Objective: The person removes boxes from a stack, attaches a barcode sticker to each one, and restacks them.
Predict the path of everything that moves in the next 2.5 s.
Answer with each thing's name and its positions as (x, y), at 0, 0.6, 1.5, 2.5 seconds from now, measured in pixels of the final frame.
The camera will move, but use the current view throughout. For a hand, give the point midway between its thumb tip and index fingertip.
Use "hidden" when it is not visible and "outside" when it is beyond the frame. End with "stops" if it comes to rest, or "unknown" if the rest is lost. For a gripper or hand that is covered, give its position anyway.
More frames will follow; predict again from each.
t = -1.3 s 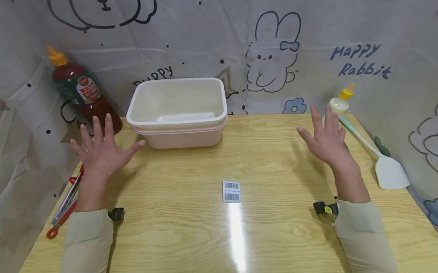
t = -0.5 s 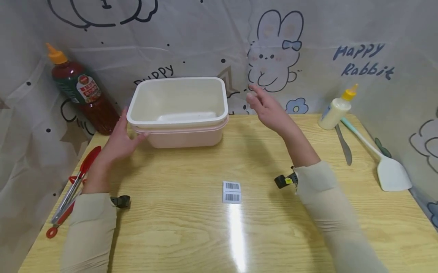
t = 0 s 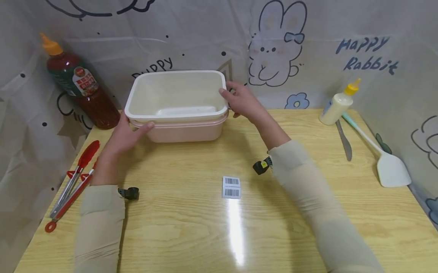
right hand: (222, 88) (221, 94) (220, 79) unknown

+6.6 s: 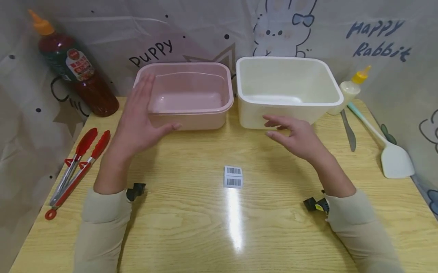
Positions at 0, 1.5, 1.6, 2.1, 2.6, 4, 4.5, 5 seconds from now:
barcode sticker: (233, 171) (241, 147) (241, 143) (233, 141) (226, 137) (235, 122) (234, 125) (231, 126)
light blue sticker backing sheet: (233, 177) (240, 149) (240, 145) (232, 143) (227, 141) (231, 153) (231, 171) (232, 174)
left hand: (171, 102) (225, 146) (225, 141) (225, 140) (218, 137) (223, 151) (223, 164) (218, 131)
right hand: (263, 125) (237, 156) (237, 152) (231, 151) (229, 137) (237, 122) (236, 123) (233, 124)

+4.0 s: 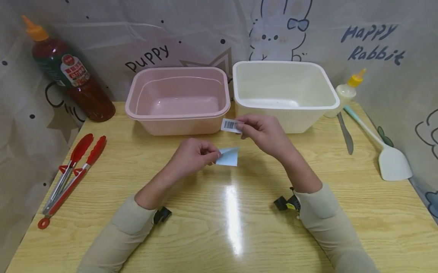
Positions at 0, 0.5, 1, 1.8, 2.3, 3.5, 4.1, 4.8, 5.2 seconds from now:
barcode sticker: (231, 126) (231, 129) (228, 130) (207, 132) (202, 132) (205, 130) (206, 127) (206, 124) (207, 123)
light blue sticker backing sheet: (228, 157) (228, 176) stops
left hand: (220, 156) (220, 168) (214, 135) (199, 132) (194, 133) (195, 132) (198, 130) (200, 133) (204, 129)
right hand: (234, 126) (233, 127) (230, 128) (213, 131) (209, 133) (211, 131) (212, 126) stops

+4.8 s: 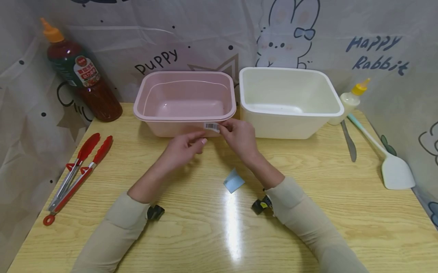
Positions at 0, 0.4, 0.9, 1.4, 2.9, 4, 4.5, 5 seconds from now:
left hand: (206, 135) (210, 132) (210, 130) stops

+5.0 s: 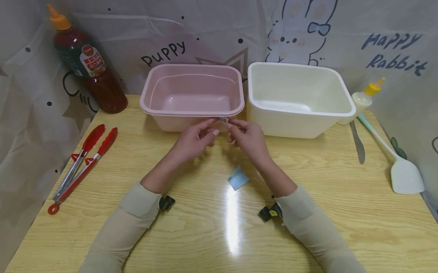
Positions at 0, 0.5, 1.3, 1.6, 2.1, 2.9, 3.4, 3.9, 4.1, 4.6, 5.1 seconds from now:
light blue sticker backing sheet: (238, 179) (238, 179) (238, 179) (238, 179) (238, 179) (238, 179) (238, 179) (238, 179) (240, 178) (247, 151) (246, 148)
left hand: (218, 124) (217, 125) (214, 129) (217, 130) (216, 128) (217, 136) (226, 146) (235, 172) (236, 178) (239, 148) (246, 148)
right hand: (226, 123) (223, 123) (224, 125) (223, 127) (225, 127) (253, 128) (256, 146) (254, 152) (255, 151) (256, 146) (258, 148)

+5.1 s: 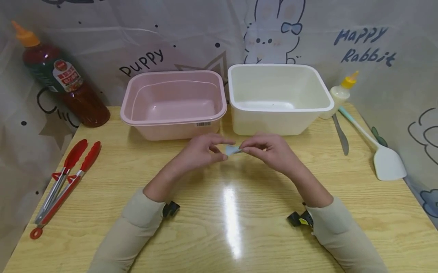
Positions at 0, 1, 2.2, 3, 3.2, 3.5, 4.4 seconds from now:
light blue sticker backing sheet: (232, 150) (241, 152) (238, 155) (235, 148) (235, 148) (232, 154) (233, 169)
left hand: (230, 151) (233, 151) (235, 153) (227, 152) (225, 154) (225, 157) (243, 148)
right hand: (241, 149) (241, 145) (239, 148) (252, 136) (252, 136) (254, 134) (245, 143)

